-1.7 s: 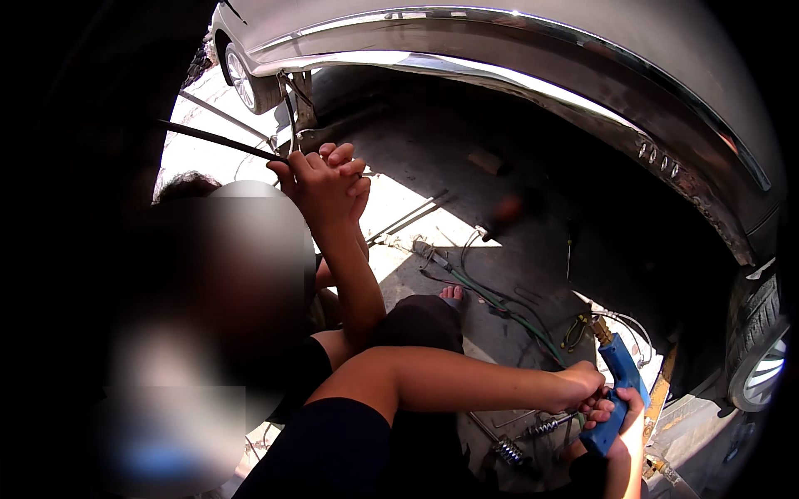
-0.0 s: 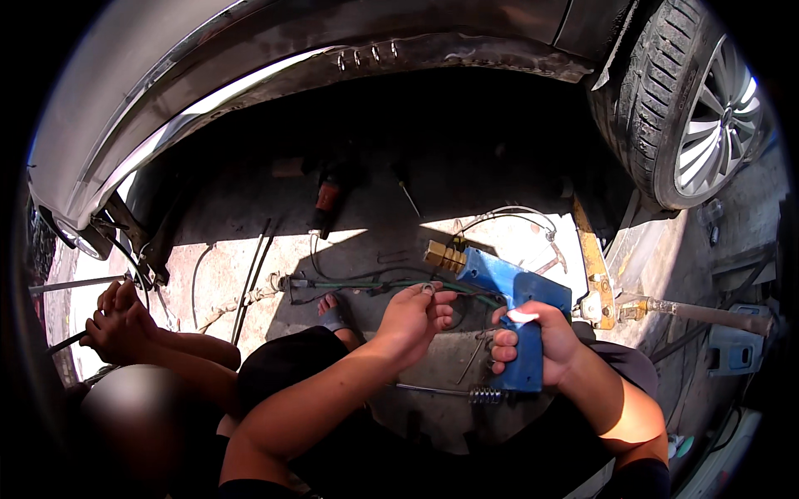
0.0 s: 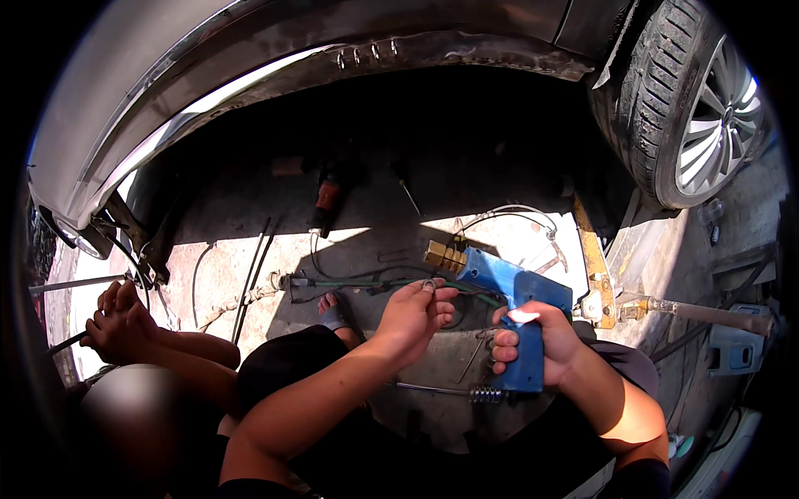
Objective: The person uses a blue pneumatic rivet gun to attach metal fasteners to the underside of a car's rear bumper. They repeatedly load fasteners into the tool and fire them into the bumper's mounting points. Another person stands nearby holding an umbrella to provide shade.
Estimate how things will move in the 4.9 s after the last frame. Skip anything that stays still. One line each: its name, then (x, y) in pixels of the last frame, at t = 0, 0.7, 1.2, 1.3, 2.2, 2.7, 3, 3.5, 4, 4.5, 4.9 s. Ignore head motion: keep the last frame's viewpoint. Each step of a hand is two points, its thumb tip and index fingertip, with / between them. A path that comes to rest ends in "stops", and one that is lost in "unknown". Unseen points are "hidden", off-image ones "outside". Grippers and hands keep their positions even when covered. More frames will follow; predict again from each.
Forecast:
blue gun tool with brass tip: (522, 291) (563, 235) (539, 145) (542, 138) (525, 126) (521, 129) (520, 130) (519, 127) (520, 131) stops
metal ring washer: (429, 284) (435, 139) (422, 61) (419, 59) (421, 47) (417, 46) (414, 46) (421, 46) (430, 48) (421, 47) (416, 48)
left hand: (433, 282)/(445, 282) (425, 149)/(437, 149) (431, 71)/(441, 80) (430, 65)/(440, 72) (433, 61)/(434, 70) (432, 60)/(430, 72) (427, 62)/(429, 68) (432, 63)/(436, 67) (432, 68)/(449, 61) (430, 61)/(440, 55) (432, 67)/(431, 71)
right hand: (517, 311)/(500, 319) (554, 272)/(536, 269) (499, 169)/(507, 163) (499, 165)/(509, 160) (487, 156)/(490, 148) (483, 159)/(485, 151) (479, 162)/(483, 152) (477, 159)/(482, 151) stops

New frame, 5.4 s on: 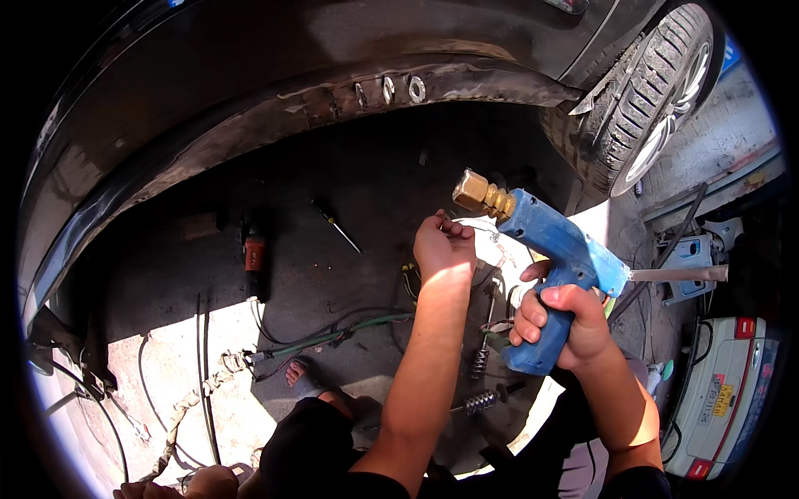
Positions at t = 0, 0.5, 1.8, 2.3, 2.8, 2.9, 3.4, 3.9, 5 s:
blue gun tool with brass tip: (564, 246) (570, 288) (566, 311) (623, 363) (574, 301) (571, 304) (568, 305) (557, 308) (546, 283)
metal ring washer: hidden hidden (454, 337) (453, 320) (444, 304) (446, 299) (462, 282) (471, 288) (477, 278)
left hand: (441, 213)/(441, 208) (431, 265)/(411, 239) (444, 335)/(454, 330) (449, 321)/(456, 309) (429, 302)/(436, 299) (432, 299)/(437, 293) (454, 294)/(451, 277) (466, 296)/(464, 281) (474, 282)/(464, 274)
right hand: (552, 292)/(529, 276) (591, 325)/(568, 333) (580, 343)/(562, 345) (635, 380)/(621, 389) (584, 328)/(565, 332) (582, 334)/(562, 339) (578, 338)/(561, 340) (564, 334)/(546, 339) (558, 305)/(537, 308)

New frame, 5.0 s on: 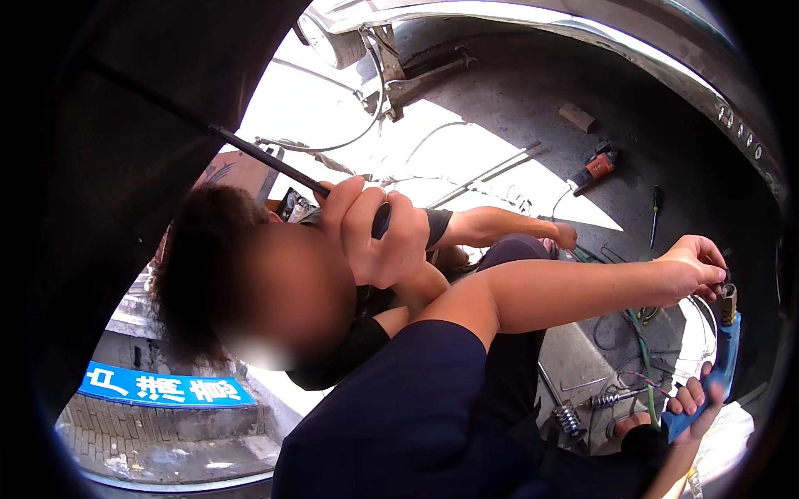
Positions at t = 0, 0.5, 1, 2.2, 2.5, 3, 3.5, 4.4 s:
blue gun tool with brass tip: (725, 358) (727, 354) (724, 359) (730, 357) (722, 361) (737, 347) (735, 335) (724, 345)
metal ring washer: (725, 276) (728, 273) (728, 269) (730, 278) (724, 274) (722, 250) (724, 237) (723, 253)
left hand: (724, 274)/(722, 268) (725, 270)/(723, 264) (725, 263)/(723, 260) (728, 274)/(725, 274) (725, 273)/(720, 275) (718, 245)/(719, 246) (719, 233)/(723, 236) (720, 250)/(719, 251)
right hand: (714, 384)/(708, 367) (715, 381)/(708, 367) (713, 379)/(708, 368) (717, 380)/(712, 365) (712, 382)/(707, 369) (717, 367)/(710, 353) (716, 347)/(712, 335) (707, 360)/(703, 350)

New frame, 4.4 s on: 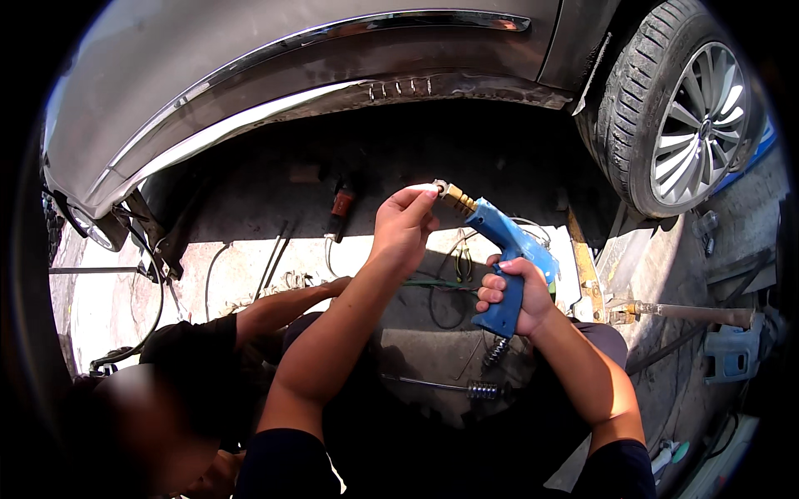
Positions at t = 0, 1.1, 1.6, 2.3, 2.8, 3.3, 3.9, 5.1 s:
blue gun tool with brass tip: (512, 240) (506, 266) (500, 269) (499, 270) (503, 272) (502, 268) (495, 270) (491, 271)
metal ring washer: (441, 187) (435, 205) (415, 204) (427, 212) (444, 214) (447, 212) (442, 217) (439, 218)
left hand: (435, 189)/(436, 190) (426, 204)/(427, 207) (410, 206)/(412, 212) (422, 213)/(422, 217) (439, 212)/(440, 218) (443, 209)/(443, 216) (439, 214)/(443, 220) (435, 213)/(437, 220)
right hand: (506, 265)/(494, 262) (488, 279)/(478, 280) (484, 286)/(473, 292) (488, 287)/(478, 293) (504, 288)/(495, 291) (508, 285)/(498, 289) (498, 284)/(490, 290) (493, 285)/(484, 290)

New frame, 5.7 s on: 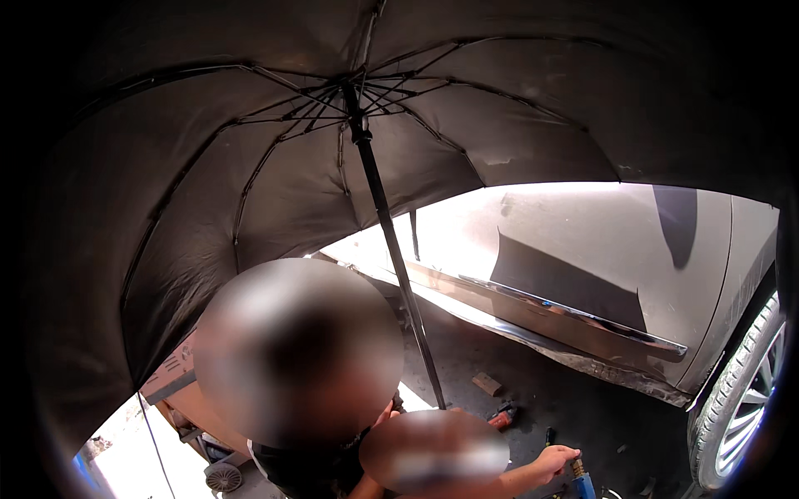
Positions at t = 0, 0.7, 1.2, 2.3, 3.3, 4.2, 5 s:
blue gun tool with brass tip: (584, 487) (604, 483) (610, 482) (603, 491) (596, 497) (595, 494) (577, 494)
metal ring washer: (575, 453) (575, 448) (591, 452) (590, 456) (586, 457) (586, 456) (552, 457)
left hand: (580, 452)/(578, 458) (576, 443)/(573, 449) (587, 449)/(584, 454) (588, 451)/(585, 455) (584, 453)/(583, 457) (583, 455)/(582, 458) (548, 455)/(550, 459)
right hand: outside (610, 487)/(603, 485) (608, 497)/(600, 494) outside outside outside outside

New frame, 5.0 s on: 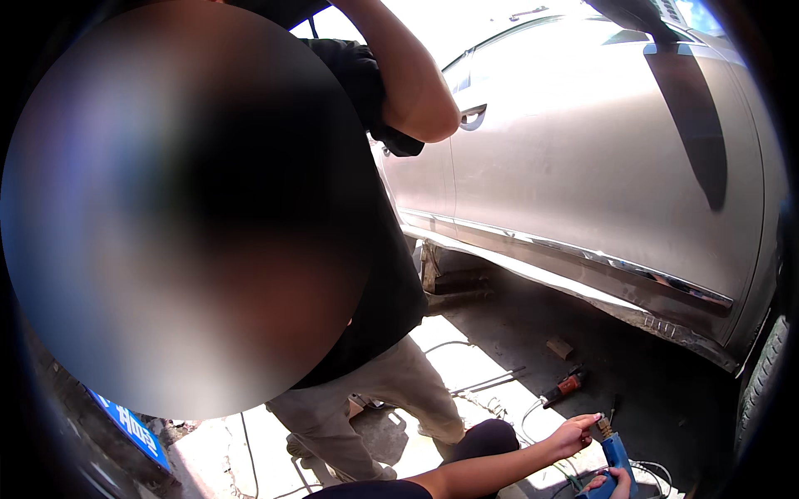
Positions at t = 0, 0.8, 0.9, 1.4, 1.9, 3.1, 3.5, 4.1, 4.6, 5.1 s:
blue gun tool with brass tip: (617, 459) (653, 477) (655, 479) (680, 445) (672, 435) (672, 463) (652, 455) (635, 476) (638, 472) (667, 446)
metal ring washer: (601, 417) (642, 414) (647, 417) (672, 381) (658, 375) hidden hidden (619, 426) (630, 420) (646, 384)
left hand: (597, 414)/(598, 418) (639, 414)/(639, 416) (645, 416)/(646, 417) (668, 381)/(671, 384) (656, 374)/(660, 380) (667, 429)/(673, 417) (637, 424)/(644, 415) (616, 424)/(616, 426) (627, 419)/(628, 422) (643, 384)/(644, 386)
right hand: (610, 465)/(604, 473) (635, 483)/(628, 481) (638, 486)/(632, 483) (662, 451)/(657, 449) (656, 435)/(650, 436) (650, 448)/(643, 450) (630, 456)/(624, 458) (621, 485)/(613, 485) (626, 486)/(619, 482) (644, 459)/(641, 452)

